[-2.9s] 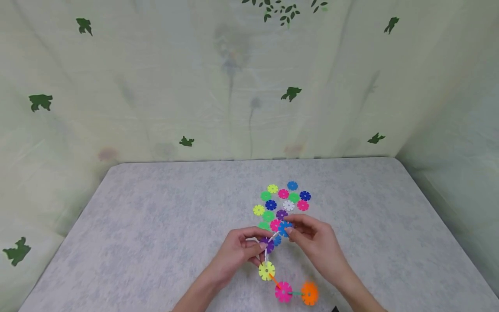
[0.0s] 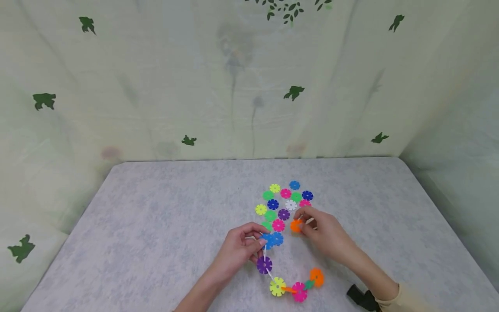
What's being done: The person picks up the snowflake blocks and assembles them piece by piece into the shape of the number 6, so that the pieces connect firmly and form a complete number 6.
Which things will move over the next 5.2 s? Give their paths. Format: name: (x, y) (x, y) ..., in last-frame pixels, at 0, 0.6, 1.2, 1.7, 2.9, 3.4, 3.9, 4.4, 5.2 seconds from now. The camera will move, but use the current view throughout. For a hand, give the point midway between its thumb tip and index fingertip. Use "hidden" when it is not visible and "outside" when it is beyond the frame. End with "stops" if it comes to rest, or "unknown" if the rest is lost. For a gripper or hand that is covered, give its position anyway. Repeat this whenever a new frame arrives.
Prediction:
multicolored snowflake block chain: (278, 286) (275, 290) (276, 294) (280, 294) (273, 284) (272, 284) (273, 286) (272, 294) (269, 297)
light blue snowflake block: (267, 241) (268, 241) (268, 243) (268, 244) (262, 238) (262, 238) (263, 239) (266, 245) (263, 251)
orange snowflake block: (297, 226) (284, 228) (277, 235) (276, 237) (268, 230) (268, 230) (270, 232) (273, 239) (270, 245)
light blue snowflake block: (278, 238) (278, 238) hidden hidden (279, 240) (285, 234) (287, 228) (285, 235) (279, 240)
right hand: (289, 225) (277, 226) (272, 232) (271, 233) (271, 240) (278, 232) (280, 224) (277, 228) (269, 235)

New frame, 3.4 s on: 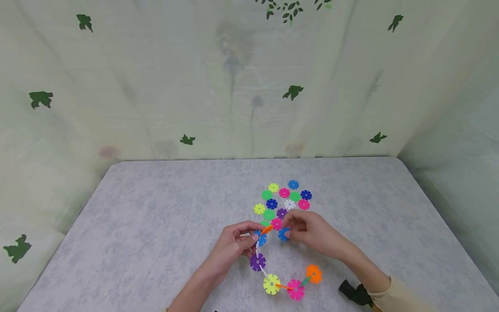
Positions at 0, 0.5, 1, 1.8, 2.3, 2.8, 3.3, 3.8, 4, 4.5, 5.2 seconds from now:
multicolored snowflake block chain: (271, 283) (272, 286) (271, 294) (268, 297) (283, 301) (285, 302) (285, 301) (286, 301) (285, 301) (286, 301) (291, 303)
light blue snowflake block: (260, 237) (262, 239) (265, 244) (262, 250) (260, 262) (260, 265) stops
orange snowflake block: (267, 230) (269, 231) (272, 238) (269, 245) (265, 254) stops
light blue snowflake block: (284, 234) (286, 228) (284, 234) (278, 239) (270, 243) stops
purple snowflake block: (281, 212) (281, 212) (281, 212) (281, 212) (281, 212) (281, 212) (282, 213) (285, 218) (286, 220) (296, 230) (281, 236)
left hand: (255, 232) (256, 233) (261, 240) stops
right hand: (277, 232) (279, 223) (276, 227) (268, 235) (267, 235) (278, 220) (274, 215) (275, 219) (279, 220) (287, 229) (274, 235)

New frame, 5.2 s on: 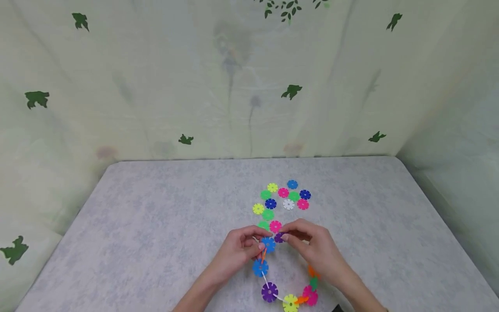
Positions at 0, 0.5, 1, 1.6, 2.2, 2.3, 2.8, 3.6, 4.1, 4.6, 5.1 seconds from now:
purple snowflake block: (280, 237) (278, 238) (276, 241) (277, 242) (276, 242) (276, 242) (274, 246) (273, 243) stops
pink snowflake block: (275, 226) (275, 226) (275, 226) (275, 226) (275, 226) (275, 226) (275, 226) (275, 226) (276, 227) (280, 230) (284, 233)
right hand: (273, 235) (272, 237) (271, 239) (272, 241) (271, 240) (271, 241) (271, 246) (274, 225) (268, 227) (273, 229) (275, 230)

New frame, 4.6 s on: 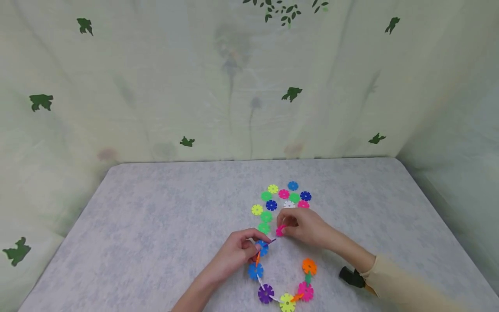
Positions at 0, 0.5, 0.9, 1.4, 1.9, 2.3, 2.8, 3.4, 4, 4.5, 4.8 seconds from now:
multicolored snowflake block chain: (288, 302) (289, 303) (290, 303) (291, 301) (289, 303) (296, 300) (295, 301) (300, 302) stops
light blue snowflake block: (256, 271) (257, 272) (258, 271) (259, 271) (258, 273) (261, 276) (256, 284) (259, 294) stops
orange snowflake block: (258, 258) (258, 259) (260, 259) (261, 259) (260, 260) (261, 264) (254, 273) (256, 281) stops
light blue snowflake block: (262, 248) (263, 249) (264, 249) (266, 250) (265, 251) (265, 253) (256, 262) (256, 269) stops
pink snowflake block: (281, 231) (284, 234) (285, 237) (284, 238) (282, 241) (279, 239) (270, 247) stops
green snowflake block: (267, 217) (267, 217) (267, 217) (267, 217) (267, 217) (267, 217) (267, 217) (267, 217) (270, 220) (274, 224) (279, 231)
right hand: (273, 230) (275, 231) (278, 233) (276, 235) (274, 238) (272, 237) (269, 232) (262, 216) (260, 221) (267, 222) (270, 229)

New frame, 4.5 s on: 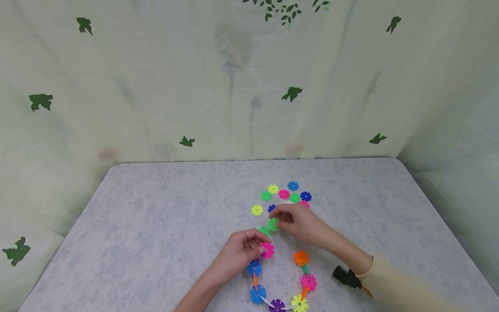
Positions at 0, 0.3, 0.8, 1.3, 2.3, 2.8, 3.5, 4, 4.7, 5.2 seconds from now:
green snowflake block: (274, 224) (278, 232) (278, 240) (277, 240) (275, 242) (272, 243) (269, 249) (269, 245) stops
green snowflake block: (264, 231) (264, 231) (264, 231) (264, 231) (264, 231) (264, 231) (264, 231) (272, 231) (283, 237) (280, 239)
right hand: (267, 222) (270, 230) (272, 236) (271, 240) (271, 243) (268, 239) (255, 233) (264, 231) (273, 234) (271, 237)

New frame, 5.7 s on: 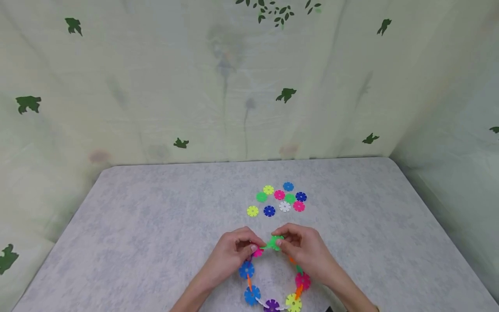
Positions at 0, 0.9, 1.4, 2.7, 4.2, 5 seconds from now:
light blue snowflake block: (252, 296) (255, 305) stops
orange snowflake block: (249, 283) (250, 295) stops
light blue snowflake block: (246, 270) (245, 283) (242, 286) (243, 287) (243, 286) (246, 284)
pink snowflake block: (257, 251) (252, 262) (247, 264) stops
green snowflake block: (264, 248) (258, 253) (254, 256) (254, 255) (254, 254) (254, 251)
green snowflake block: (276, 243) (268, 247) (263, 249) (262, 248) stops
pink snowflake block: (299, 206) (299, 206) (299, 206) (301, 207) (308, 212) (279, 238)
right hand: (266, 239) (260, 243) (288, 216) (293, 208) (300, 212) (273, 238)

